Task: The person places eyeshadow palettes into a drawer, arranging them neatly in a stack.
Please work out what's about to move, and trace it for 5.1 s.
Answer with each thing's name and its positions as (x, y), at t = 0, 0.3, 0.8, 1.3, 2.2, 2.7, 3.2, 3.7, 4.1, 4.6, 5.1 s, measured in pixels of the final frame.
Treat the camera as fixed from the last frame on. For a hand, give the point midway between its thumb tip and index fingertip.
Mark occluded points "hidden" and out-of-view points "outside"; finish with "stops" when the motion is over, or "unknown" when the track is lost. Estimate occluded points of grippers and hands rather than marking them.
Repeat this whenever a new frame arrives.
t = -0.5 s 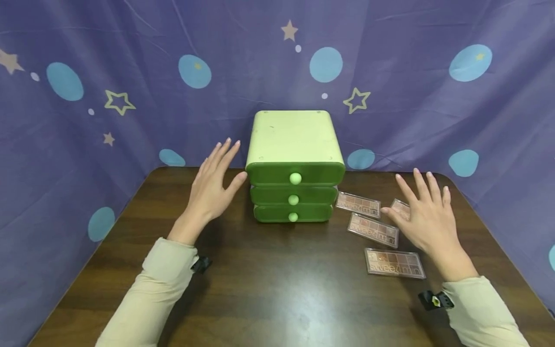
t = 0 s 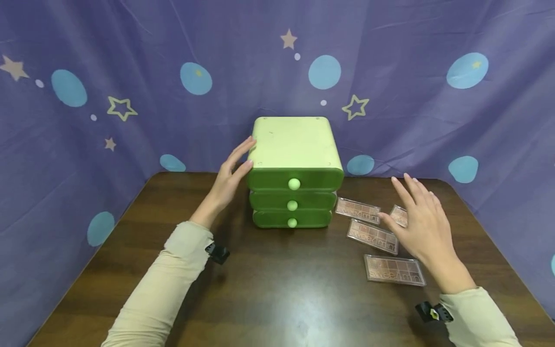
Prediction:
green top drawer with round knob: (294, 179) (294, 179) (294, 179) (294, 179) (294, 181) (294, 191) (294, 199) (295, 206) stops
right hand: (380, 197) (373, 197) (339, 198) (296, 190) (287, 189) (287, 202) (287, 216) (289, 231) (289, 234) (291, 236) (322, 252)

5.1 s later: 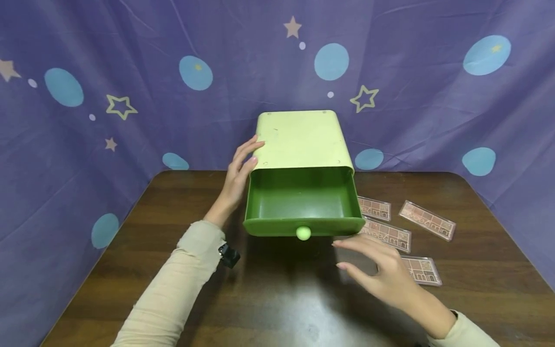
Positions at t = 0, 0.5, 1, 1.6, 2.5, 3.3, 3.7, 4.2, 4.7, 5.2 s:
clear-cased eyeshadow palette: (411, 270) (411, 270) (411, 270) (408, 269) (407, 244) (379, 201) (349, 189) (316, 190) (300, 202) (300, 202)
right hand: (332, 255) (375, 265) (404, 271) (401, 272) (401, 246) (377, 204) (348, 195) (313, 194) (297, 204) (295, 206)

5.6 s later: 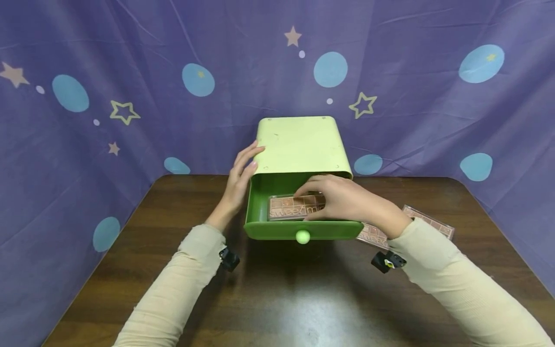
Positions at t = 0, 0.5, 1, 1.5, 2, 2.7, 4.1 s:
clear-cased eyeshadow palette: (376, 237) (376, 237) (376, 237) (376, 237) (376, 237) (380, 237) (390, 227)
right hand: (293, 210) (302, 201) (349, 201) (381, 213) (390, 226) (382, 240) (393, 230)

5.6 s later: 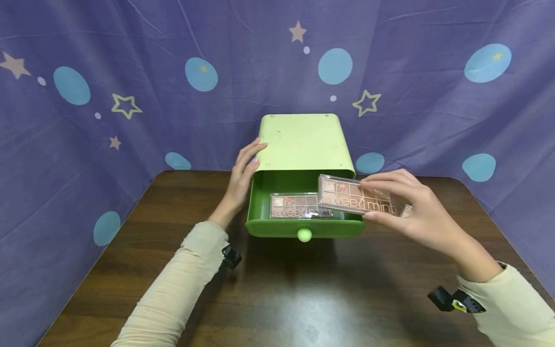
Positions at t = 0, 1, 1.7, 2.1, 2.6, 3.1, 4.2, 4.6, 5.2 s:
clear-cased eyeshadow palette: (356, 197) (310, 199) (306, 203) stops
right hand: (358, 202) (309, 201) (306, 205) (309, 203) (351, 198) (398, 203) (426, 224) stops

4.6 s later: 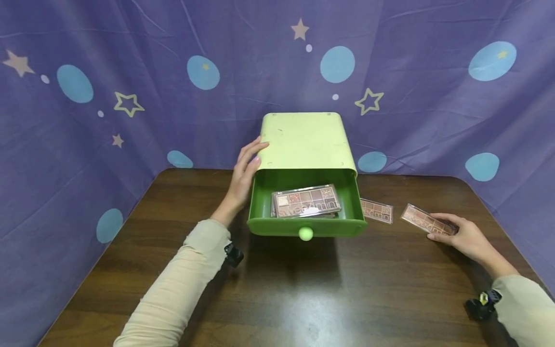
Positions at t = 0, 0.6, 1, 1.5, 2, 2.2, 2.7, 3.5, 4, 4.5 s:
clear-cased eyeshadow palette: (429, 223) (430, 219) (425, 215) (413, 209) (368, 200) (351, 196) (322, 195) (312, 201) stops
right hand: (423, 225) (425, 222) (422, 220) (412, 216) (367, 209) (349, 205) (316, 201) (309, 206) (314, 200) (359, 193)

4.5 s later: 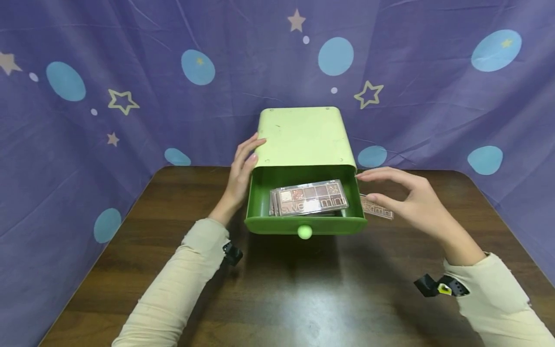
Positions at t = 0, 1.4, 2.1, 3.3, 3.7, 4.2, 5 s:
clear-cased eyeshadow palette: (376, 208) (372, 205) (373, 201) (401, 212) (397, 210) (381, 201) (333, 194)
right hand: (358, 190) (362, 205) (367, 202) (395, 216) (395, 218) (379, 209) (326, 202)

